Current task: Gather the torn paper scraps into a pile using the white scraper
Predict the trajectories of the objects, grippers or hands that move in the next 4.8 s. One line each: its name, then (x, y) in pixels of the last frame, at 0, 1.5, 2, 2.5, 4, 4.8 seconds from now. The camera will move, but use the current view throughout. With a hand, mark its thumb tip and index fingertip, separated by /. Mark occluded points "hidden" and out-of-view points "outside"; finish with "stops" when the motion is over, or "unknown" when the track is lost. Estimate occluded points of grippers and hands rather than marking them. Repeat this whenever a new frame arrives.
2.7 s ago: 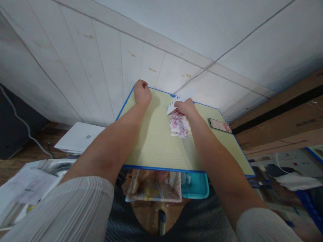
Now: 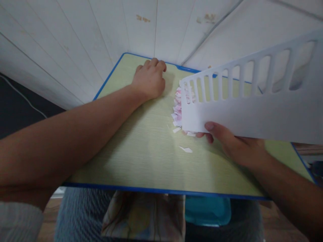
white slotted plastic scraper: (241, 101) (218, 121) (211, 138) (266, 88) (262, 91) (258, 89)
pile of torn pink and white paper scraps: (182, 108) (195, 111) (195, 111) (195, 111) (186, 108) (186, 108)
right hand: (202, 125)/(203, 139) (213, 160)/(223, 167) (218, 179)/(234, 189) (226, 121)/(234, 131) (213, 120)/(220, 134) (213, 115)/(215, 130)

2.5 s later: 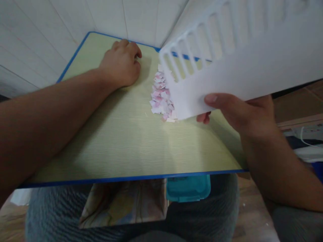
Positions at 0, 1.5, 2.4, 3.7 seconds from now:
white slotted plastic scraper: (230, 64) (230, 69) (229, 69) (214, 84)
right hand: (196, 104)/(205, 113) (188, 105)/(196, 118) (190, 100)/(193, 115) (182, 117)/(192, 128)

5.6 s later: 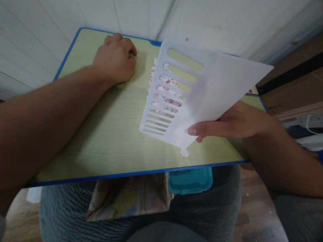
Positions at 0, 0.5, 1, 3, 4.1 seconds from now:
white slotted plastic scraper: (191, 94) (182, 119) (206, 71) hidden (212, 77)
right hand: (188, 136)/(198, 138) (190, 153)/(200, 159) (186, 118)/(196, 126) unknown

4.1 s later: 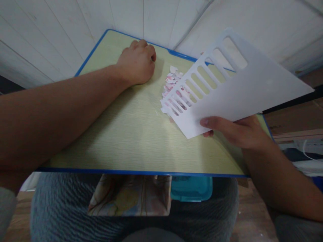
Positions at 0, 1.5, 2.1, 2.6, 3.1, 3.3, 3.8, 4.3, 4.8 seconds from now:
white slotted plastic scraper: (227, 91) (197, 110) (178, 127) (218, 84) (236, 80) (224, 83) (215, 87) (197, 108) (181, 128)
right hand: (196, 123)/(207, 130) (186, 140)/(197, 144) (177, 155)/(176, 153) (188, 130)/(198, 129) (191, 109)/(202, 121) (185, 112)/(198, 127) (188, 116)/(199, 123) unknown

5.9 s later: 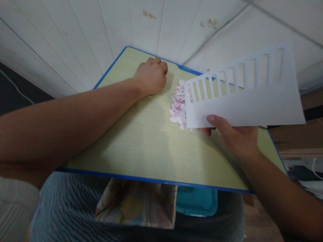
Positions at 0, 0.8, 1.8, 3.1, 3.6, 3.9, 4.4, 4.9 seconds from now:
white slotted plastic scraper: (241, 94) (243, 93) (241, 97) (231, 102) (222, 110) (246, 93) (232, 102) (227, 105)
right hand: (203, 114)/(212, 129) (204, 113)/(211, 126) (206, 119)/(218, 128) (196, 129)/(208, 139) (190, 135)/(204, 147) (201, 119)/(212, 131) (192, 127)/(205, 141) (191, 127)/(204, 141)

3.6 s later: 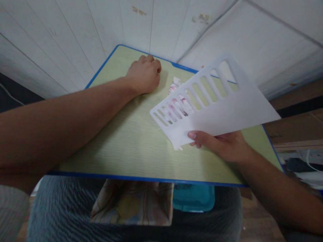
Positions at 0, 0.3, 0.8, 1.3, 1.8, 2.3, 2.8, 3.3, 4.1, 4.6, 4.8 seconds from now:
white slotted plastic scraper: (215, 106) (237, 88) (224, 98) (220, 101) (225, 96) (223, 99) (219, 101) (214, 103) (203, 115) (193, 137) (204, 118)
right hand: (185, 132)/(199, 144) (195, 117)/(206, 128) (187, 125)/(200, 138) (186, 125)/(199, 139) (188, 124)/(198, 139) (188, 126)/(199, 141) unknown

